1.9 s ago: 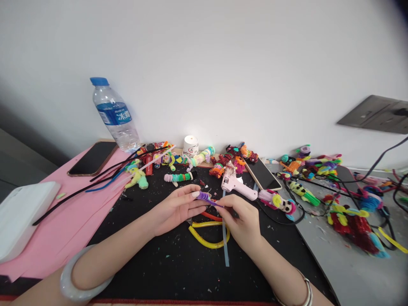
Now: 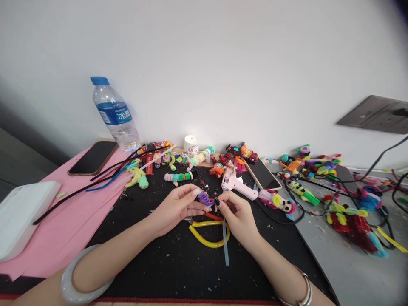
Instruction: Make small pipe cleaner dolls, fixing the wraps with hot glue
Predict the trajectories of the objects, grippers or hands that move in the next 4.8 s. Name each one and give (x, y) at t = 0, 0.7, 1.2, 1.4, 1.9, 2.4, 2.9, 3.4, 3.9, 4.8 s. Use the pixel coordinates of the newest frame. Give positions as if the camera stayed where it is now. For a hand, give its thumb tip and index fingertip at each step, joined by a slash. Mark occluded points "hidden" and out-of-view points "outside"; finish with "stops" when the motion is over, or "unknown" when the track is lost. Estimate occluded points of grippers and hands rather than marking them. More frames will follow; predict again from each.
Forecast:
purple pipe cleaner doll body: (204, 198) (204, 202) (203, 199) (203, 200) (204, 198) (205, 197) (204, 198) (207, 198) (203, 197) (193, 184)
left hand: (200, 190)/(204, 193) (205, 202)/(206, 199) (204, 198)/(202, 191) (205, 199)/(202, 196) (206, 202)/(205, 194) (207, 206)/(205, 192) (205, 206)/(206, 192) (204, 208)/(212, 191) (200, 204)/(208, 190) (199, 193)/(196, 178)
right hand: (219, 201)/(217, 207) (215, 205)/(216, 214) (215, 206)/(211, 206) (215, 206)/(211, 208) (215, 205)/(213, 210) (216, 206)/(215, 214) (214, 206)/(209, 206) (215, 210)/(216, 217) (211, 211)/(207, 211) (238, 191)/(240, 175)

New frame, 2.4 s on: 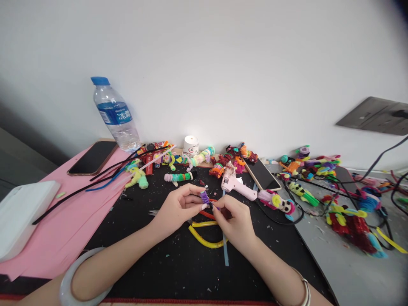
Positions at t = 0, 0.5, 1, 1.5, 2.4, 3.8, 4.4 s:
purple pipe cleaner doll body: (205, 197) (204, 198) (207, 198) (203, 197) (193, 184) stops
pink hot glue gun: (233, 183) (233, 183) (233, 183) (233, 183) (233, 181) (229, 197) (229, 197)
left hand: (207, 207)/(205, 192) (205, 206)/(206, 192) (204, 208)/(212, 192) (200, 204)/(208, 190) (199, 193)/(196, 178) (196, 195)/(196, 183) (195, 195)/(195, 182)
right hand: (215, 206)/(215, 214) (214, 206)/(208, 206) (215, 210)/(216, 217) (210, 211)/(206, 212) (238, 192)/(240, 176) (223, 206)/(217, 196) (224, 205)/(217, 193)

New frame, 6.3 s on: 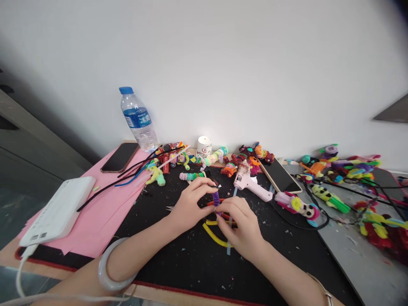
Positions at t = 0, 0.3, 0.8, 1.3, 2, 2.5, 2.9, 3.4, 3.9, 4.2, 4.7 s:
left hand: (215, 203)/(219, 194) (216, 202)/(219, 190) (219, 205)/(219, 191) (220, 213)/(222, 193) (217, 203)/(219, 187) (213, 200)/(219, 186) (213, 200)/(220, 189) (214, 201)/(218, 189) (217, 204)/(219, 189) stops
right hand: (221, 213)/(216, 213) (227, 209)/(226, 209) (231, 205)/(228, 209) (226, 208)/(221, 214) (229, 206)/(226, 213) (225, 209)/(223, 215) (225, 209)/(223, 216) (227, 206)/(222, 209) (229, 205)/(222, 205) stops

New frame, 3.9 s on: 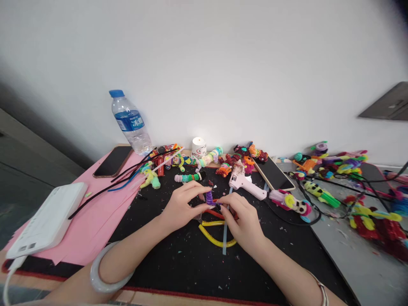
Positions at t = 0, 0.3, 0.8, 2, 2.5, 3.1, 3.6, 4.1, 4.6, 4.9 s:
right hand: (223, 205)/(217, 205) (224, 205)/(216, 205) (224, 205)/(219, 205) (223, 205)/(221, 211) (222, 205)/(220, 212) (222, 206)/(218, 213) (223, 204)/(222, 209) (225, 202)/(223, 207) (224, 205)/(224, 213) (222, 208)/(221, 212)

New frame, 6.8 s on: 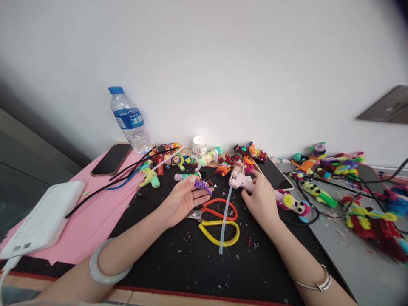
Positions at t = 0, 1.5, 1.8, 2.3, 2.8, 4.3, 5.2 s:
pink hot glue gun: (241, 179) (235, 195) (235, 195) (235, 196) (234, 197) (239, 182) (237, 185)
right hand: (246, 189)/(250, 171) (232, 203)/(229, 200) (232, 204)/(228, 199) (231, 205)/(232, 203) (229, 208)/(231, 206) (244, 192)/(245, 174) (242, 194)/(242, 175)

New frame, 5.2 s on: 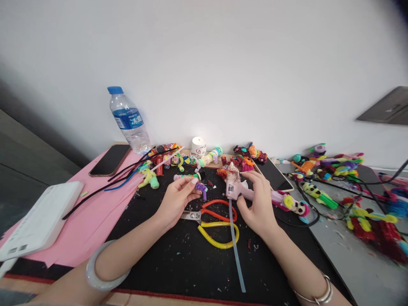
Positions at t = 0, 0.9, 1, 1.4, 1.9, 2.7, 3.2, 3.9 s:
purple pipe cleaner doll body: (200, 187) (212, 196) (213, 197) (216, 204) (218, 209) (215, 201) (213, 197) (211, 201)
left hand: (198, 180)/(199, 182) (212, 200)/(210, 194) (212, 201)/(210, 195) (213, 207)/(215, 203) (216, 211)/(218, 210) (214, 208)/(212, 201) (214, 205)/(212, 193) (214, 207)/(209, 201)
right hand: (242, 196)/(242, 176) (221, 206)/(222, 206) (222, 206)/(222, 207) (229, 203)/(228, 209) (229, 202)/(229, 210) (233, 202)/(224, 198) (231, 203)/(222, 202) (224, 206)/(221, 205)

